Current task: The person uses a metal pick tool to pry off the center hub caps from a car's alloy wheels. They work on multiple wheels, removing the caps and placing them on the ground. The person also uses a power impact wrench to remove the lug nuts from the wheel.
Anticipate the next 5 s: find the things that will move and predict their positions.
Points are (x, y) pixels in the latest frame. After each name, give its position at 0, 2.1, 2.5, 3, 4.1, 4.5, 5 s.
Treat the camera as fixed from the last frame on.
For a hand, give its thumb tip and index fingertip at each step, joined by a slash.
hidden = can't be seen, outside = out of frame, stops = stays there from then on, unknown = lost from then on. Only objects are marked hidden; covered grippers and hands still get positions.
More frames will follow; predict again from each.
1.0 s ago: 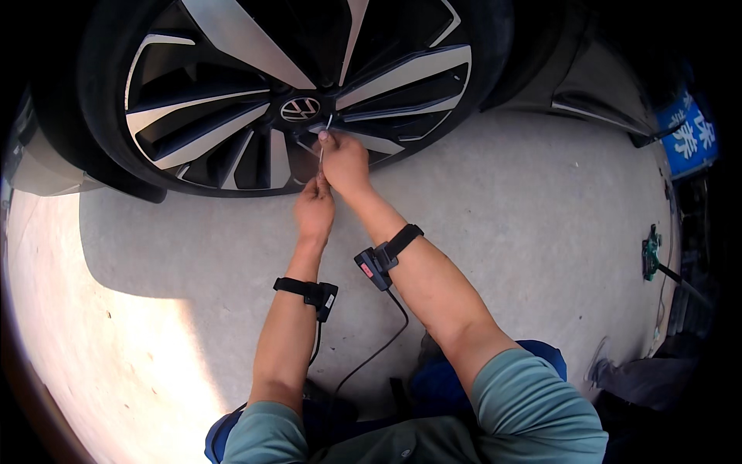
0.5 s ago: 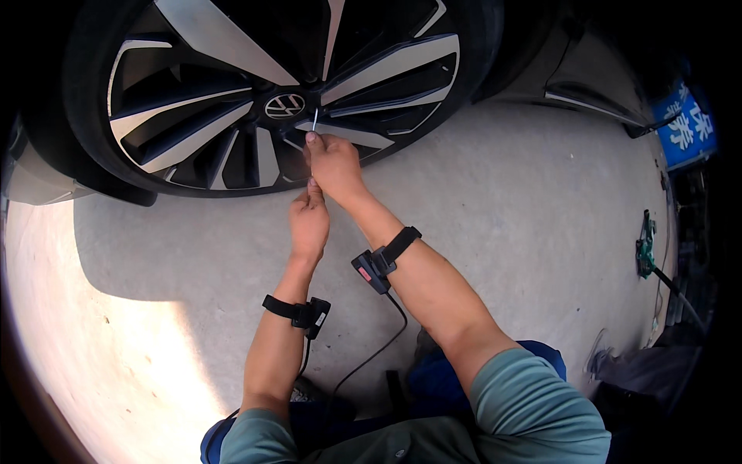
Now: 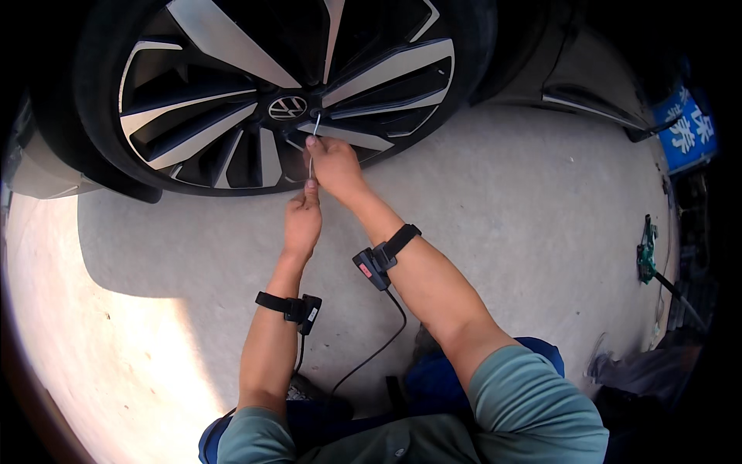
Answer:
metal hook pick tool: (312, 162) (266, 145) (260, 125) (254, 111) (283, 158) (275, 183) (256, 168)
bunch of black plastic lug nut caps: hidden hidden hidden hidden hidden (283, 141) (284, 170)
left hand: (312, 182)/(320, 196) (271, 160)/(286, 172) (273, 165)/(296, 172) (263, 165)/(280, 175) (290, 176)/(304, 213) (275, 201)/(272, 226) (253, 190)/(258, 223)
right hand: (308, 138)/(308, 160) (265, 106)/(266, 121) (264, 106)/(269, 127) (262, 111)/(263, 132) (269, 118)/(277, 144) (272, 105)/(278, 135) (274, 137)/(273, 146)

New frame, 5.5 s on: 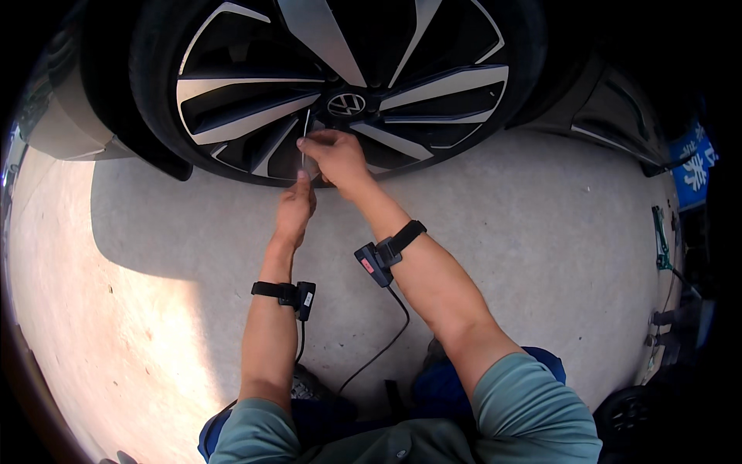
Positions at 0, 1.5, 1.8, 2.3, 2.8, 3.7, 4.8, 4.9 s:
metal hook pick tool: (303, 157) (307, 156) (304, 171) (297, 173) (329, 190) (328, 202) (317, 159) (320, 161)
bunch of black plastic lug nut caps: hidden hidden hidden (316, 164) (337, 206) (380, 198) (351, 172) (350, 152)
left hand: (302, 169)/(307, 198) (308, 176)/(317, 208) (307, 185)/(313, 207) (292, 190)/(284, 214) (322, 195)/(311, 208) (314, 207)/(285, 224) (307, 181)/(312, 206) (311, 184)/(318, 202)
right hand: (299, 140)/(305, 142) (302, 143)/(307, 162) (300, 154)/(304, 171) (305, 143)/(309, 148) (327, 192)/(319, 189) (366, 201)/(363, 196) (338, 151)/(339, 150) (331, 145)/(333, 149)

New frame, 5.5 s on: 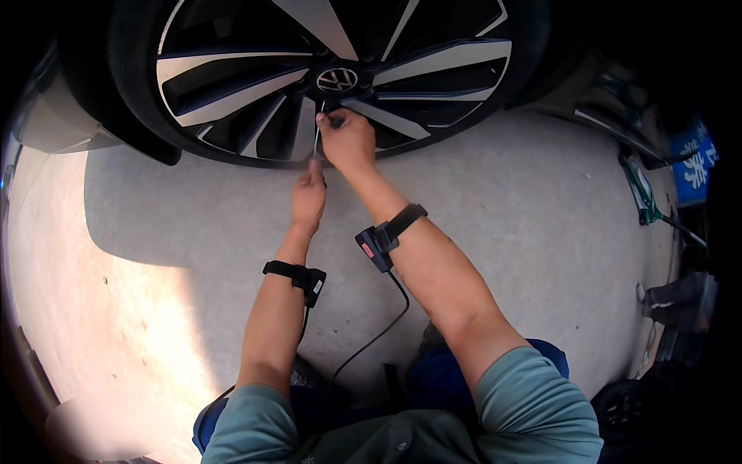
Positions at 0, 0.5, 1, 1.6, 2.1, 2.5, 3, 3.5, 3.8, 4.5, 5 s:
metal hook pick tool: (318, 142) (323, 146) (315, 140) (318, 136) (314, 141) (315, 144) (313, 148) (315, 165) (315, 175) (346, 174) (356, 150)
bunch of black plastic lug nut caps: (336, 122) (343, 119) (340, 120) (337, 120) (328, 125) (328, 124) (325, 126) (339, 151) (355, 146) (384, 141) (382, 128)
left hand: (316, 159)/(322, 185) (325, 166)/(331, 198) (316, 154)/(321, 175) (322, 157)/(330, 176) (317, 158)/(323, 180) (317, 162)/(324, 192) (317, 161)/(321, 190) (313, 186)/(310, 210) (307, 192)/(292, 210) (328, 176)/(319, 182) (339, 160)/(332, 172)
right hand: (320, 115)/(329, 121) (326, 117)/(332, 121) (322, 108)/(334, 113) (317, 119)/(326, 123) (313, 127)/(324, 130) (315, 126)/(322, 128) (312, 130)/(322, 131) (319, 121)/(326, 130) (343, 122)/(341, 139) (399, 112)/(366, 114) (380, 99)/(359, 101)

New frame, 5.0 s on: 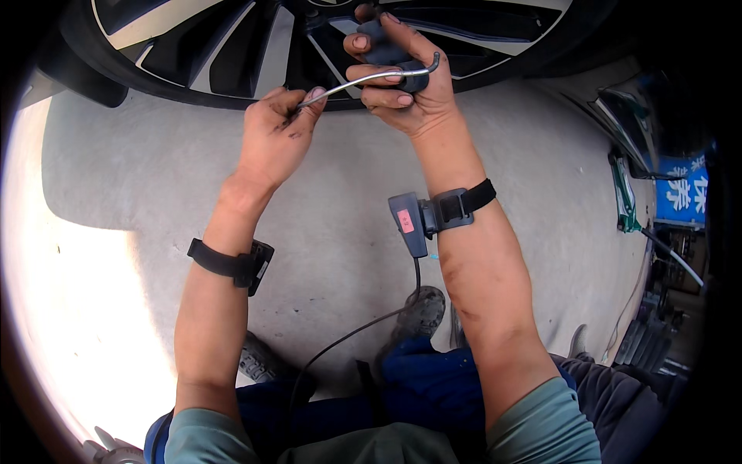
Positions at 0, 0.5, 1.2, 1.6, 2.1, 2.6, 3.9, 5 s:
metal hook pick tool: (345, 86) (348, 89) (391, 80) (410, 72) (495, 35) (427, 51) (329, 41) (322, 19)
bunch of black plastic lug nut caps: (392, 56) (372, 47) (386, 31) (371, 24) hidden hidden hidden (482, 65)
left hand: (321, 96)/(310, 112) (333, 93)/(322, 109) (361, 78)/(355, 91) (379, 64)/(388, 73) (451, 9)/(411, 38) (435, 33)/(398, 61) (316, 56)/(307, 100) (295, 41)/(300, 65)
right hand: (397, 18)/(366, 16) (384, 14)/(365, 12) outside outside unknown

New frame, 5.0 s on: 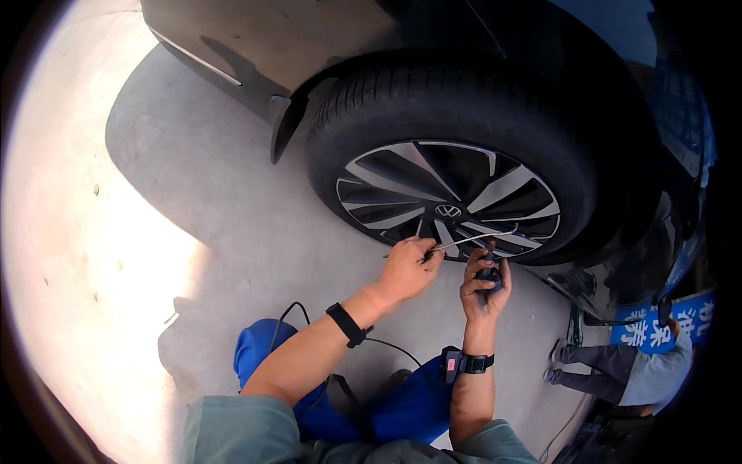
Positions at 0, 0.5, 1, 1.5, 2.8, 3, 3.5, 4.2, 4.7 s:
metal hook pick tool: (452, 244) (413, 236) (426, 280) (518, 401) (630, 405) (632, 421) (632, 416) (638, 397) (635, 394)
bunch of black plastic lug nut caps: (489, 274) (468, 322) (495, 341) (583, 435) hidden hidden (621, 453) (637, 413) (623, 431)
left hand: (441, 248)/(434, 253) (412, 254)/(400, 272) (423, 299)/(415, 316) (519, 418)/(509, 438) (636, 401)/(636, 395) (637, 414)/(636, 410) (636, 412)/(635, 410) (641, 392)/(641, 389) (639, 389)/(639, 388)
right hand: (503, 258)/(496, 241) (480, 314)/(471, 292) (510, 332)/(501, 318) (597, 423)/(595, 411) unknown

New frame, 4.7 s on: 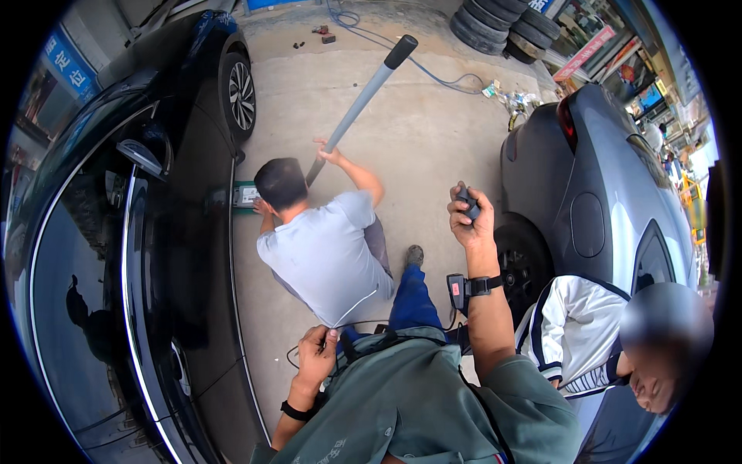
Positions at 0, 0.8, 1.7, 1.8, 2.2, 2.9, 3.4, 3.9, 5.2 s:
metal hook pick tool: (348, 313) (472, 140) (395, 13) (386, 13) outside (308, 24) (311, 35) (311, 38) outside
bunch of black plastic lug nut caps: (467, 204) (504, 107) (483, 48) (474, 41) outside (316, 20) (298, 44) stops
red cordless impact wrench: (325, 34) (325, 34) (325, 34) (325, 34) (325, 34) (325, 34) (325, 34) (324, 34) outside
left hand: (335, 330)/(330, 340) (465, 149)/(459, 156) (394, 19)/(398, 23) (384, 19)/(389, 21) (333, 3)/(337, 2) (313, 23)/(314, 21) (316, 31)/(317, 29) (317, 34)/(318, 32) outside
right hand: (471, 189)/(464, 185) (507, 107)/(499, 100) (487, 48)/(484, 46) (476, 39)/(473, 38) outside (318, 25)/(316, 26) (303, 48)/(297, 47) (325, 37)/(326, 36) outside

